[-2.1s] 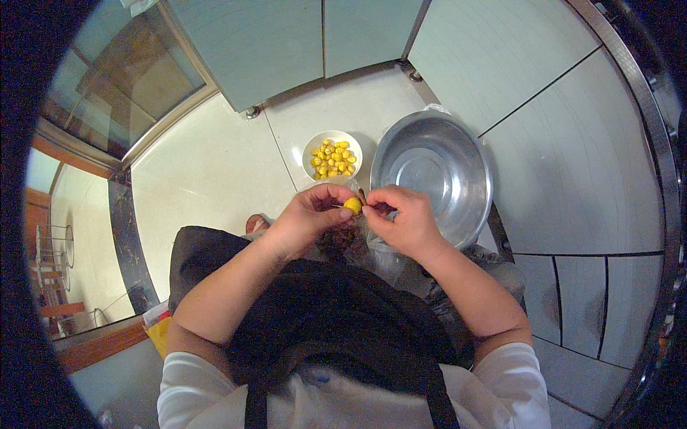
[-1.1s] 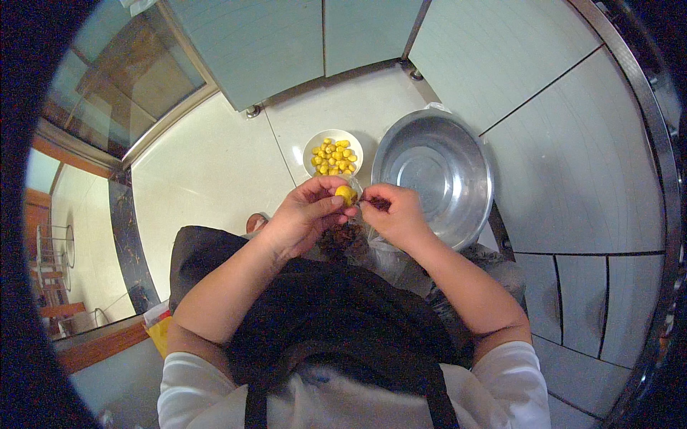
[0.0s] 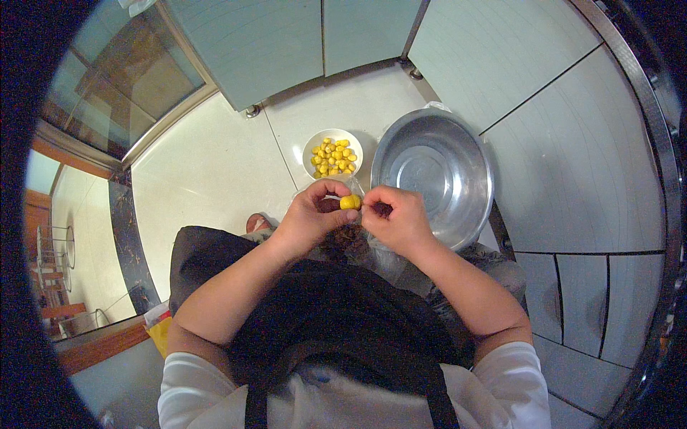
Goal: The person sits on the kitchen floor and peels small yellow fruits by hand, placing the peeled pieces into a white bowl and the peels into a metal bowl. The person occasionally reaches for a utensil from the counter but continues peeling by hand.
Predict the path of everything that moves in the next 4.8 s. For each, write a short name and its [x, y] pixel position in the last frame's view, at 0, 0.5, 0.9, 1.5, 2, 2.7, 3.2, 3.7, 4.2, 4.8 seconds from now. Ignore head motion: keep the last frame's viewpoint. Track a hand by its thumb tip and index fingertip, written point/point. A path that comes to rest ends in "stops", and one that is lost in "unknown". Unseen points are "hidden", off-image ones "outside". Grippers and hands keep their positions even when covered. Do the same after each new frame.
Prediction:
yellow chestnut: [350, 203] [346, 191] [350, 199] [355, 206] [353, 210] [353, 210] [346, 197] [347, 198] [351, 206] [332, 179]
brown chestnut peel pieces: [381, 209] [369, 192] [378, 204] [375, 189] [381, 211] [382, 214] [372, 195] [384, 204] [384, 210] hidden
left hand: [351, 213]/[350, 194] [335, 191]/[342, 182] [348, 210]/[345, 195] [348, 212]/[351, 197] [349, 218]/[356, 199] [350, 216]/[356, 199] [337, 197]/[345, 184] [337, 196]/[345, 185] [347, 211]/[353, 193] [327, 178]/[333, 168]
right hand: [367, 208]/[369, 203] [373, 198]/[375, 195] [363, 206]/[369, 200] [380, 194]/[383, 190] [373, 211]/[375, 205] [371, 215]/[375, 209] [375, 202]/[377, 198] [366, 206]/[367, 202] [369, 210]/[371, 204] [364, 213]/[367, 211]

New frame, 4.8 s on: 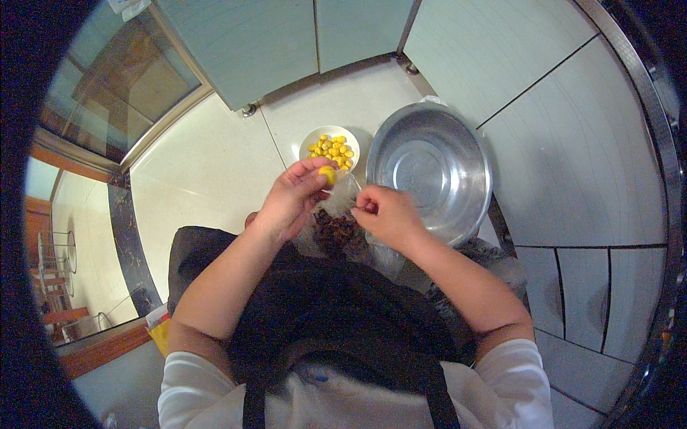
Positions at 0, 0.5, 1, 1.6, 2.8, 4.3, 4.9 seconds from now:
yellow chestnut: [326, 175] [313, 149] hidden hidden hidden hidden hidden
left hand: [322, 174]/[327, 164] [319, 153]/[313, 146] [323, 155]/[321, 149] [316, 146]/[314, 143] [346, 201]/[355, 202] [344, 206]/[356, 202] [350, 214]/[352, 218]
right hand: [359, 209]/[362, 206] [400, 199]/[402, 194] [399, 216]/[399, 211] [355, 232]/[356, 226] [362, 212]/[379, 205] [357, 208]/[361, 211] [360, 209]/[351, 218]

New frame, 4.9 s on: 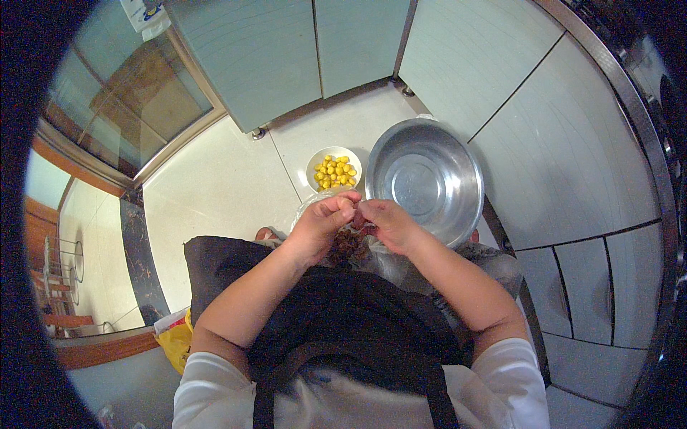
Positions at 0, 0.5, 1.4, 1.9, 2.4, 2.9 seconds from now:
left hand: [352, 209]/[353, 214] [352, 209]/[357, 209] [350, 206]/[358, 201] [352, 207]/[361, 202] [351, 210]/[363, 206] [356, 224]/[350, 228]
right hand: [361, 207]/[354, 218] [361, 206]/[367, 215] [362, 207]/[364, 204] [362, 210]/[361, 208] [361, 211]/[364, 213] [388, 197]/[388, 199]

